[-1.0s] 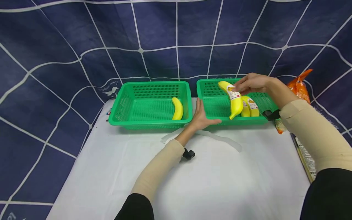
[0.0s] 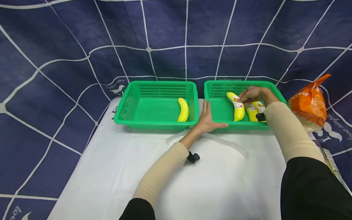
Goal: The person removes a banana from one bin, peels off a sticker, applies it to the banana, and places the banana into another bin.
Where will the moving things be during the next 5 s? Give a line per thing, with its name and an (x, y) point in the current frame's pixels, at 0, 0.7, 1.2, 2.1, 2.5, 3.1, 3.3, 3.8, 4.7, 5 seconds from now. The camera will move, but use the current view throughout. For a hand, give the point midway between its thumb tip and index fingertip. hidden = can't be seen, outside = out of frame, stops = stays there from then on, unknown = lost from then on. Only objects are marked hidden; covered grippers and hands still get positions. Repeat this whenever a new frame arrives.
left hand: (217, 112) (217, 112) (217, 112) (217, 112) (220, 112) (189, 109) (161, 107) (117, 108) unknown
right hand: (238, 100) (237, 106) (239, 105) (242, 101) (240, 106) (230, 114) (228, 117) (226, 123) (222, 123) (215, 121)

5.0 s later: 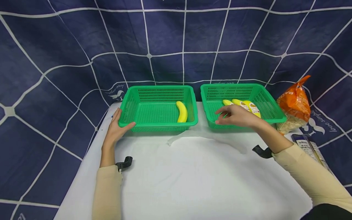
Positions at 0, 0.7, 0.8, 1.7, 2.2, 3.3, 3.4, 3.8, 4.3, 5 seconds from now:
yellow banana: (183, 111) (183, 111) (183, 111) (183, 111) (182, 113) (177, 112) (176, 110) (178, 103) (194, 106) (207, 161)
right hand: (214, 119) (179, 106) (176, 104) (169, 98) (175, 106) (174, 104) (174, 102) (175, 93) (191, 97) (204, 148)

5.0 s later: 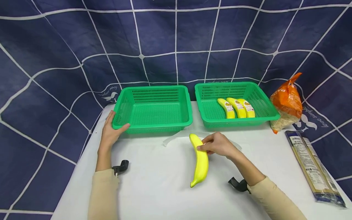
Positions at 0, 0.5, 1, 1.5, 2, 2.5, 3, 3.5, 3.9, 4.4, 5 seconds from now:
yellow banana: (202, 161) (203, 170) stops
white sticker backing strip: (202, 134) (202, 134) (202, 134) (202, 134) (202, 137) (200, 142) stops
left hand: (116, 117) (115, 119) (116, 119) (115, 119) (111, 116) (197, 144) (197, 147) (196, 150) (197, 153) unknown
right hand: (198, 148) (200, 160) (201, 159) (215, 137) (213, 144) (210, 150) (206, 146) (201, 144) (200, 143) (201, 143) (204, 144)

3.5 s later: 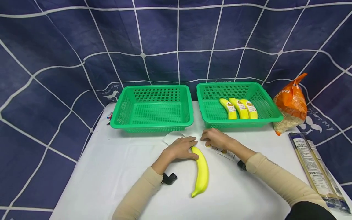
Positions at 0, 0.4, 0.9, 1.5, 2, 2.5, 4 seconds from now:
white printed fruit sticker: (213, 147) (211, 146) (210, 146) (211, 147) (214, 146) (219, 146) (211, 160)
white sticker backing strip: (199, 141) (200, 142) (200, 142) (201, 142) (201, 142) (201, 141) (209, 129)
right hand: (202, 144) (201, 143) (201, 143) (205, 145) (209, 142) (219, 138) (212, 153)

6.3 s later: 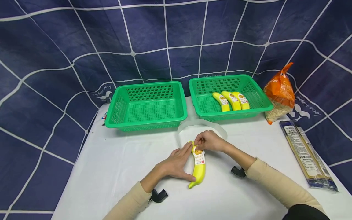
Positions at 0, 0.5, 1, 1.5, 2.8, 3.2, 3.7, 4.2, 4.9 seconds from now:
right hand: (195, 149) (199, 157) (200, 157) (201, 159) (196, 159) (198, 154) stops

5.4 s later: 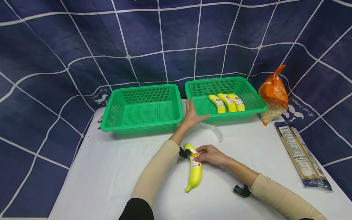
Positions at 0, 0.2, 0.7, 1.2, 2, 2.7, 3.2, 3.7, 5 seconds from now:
yellow banana: (196, 167) (196, 168) (197, 167) (210, 161) (222, 122) (216, 92) (212, 97) (210, 102) (207, 106)
white printed fruit sticker: (195, 159) (195, 159) (196, 158) (207, 153) (218, 115) (215, 87) (211, 92) (209, 98) (208, 103)
right hand: (193, 157) (193, 158) (194, 157) (205, 150) (216, 112) (214, 84) (211, 91) (208, 97) (208, 105)

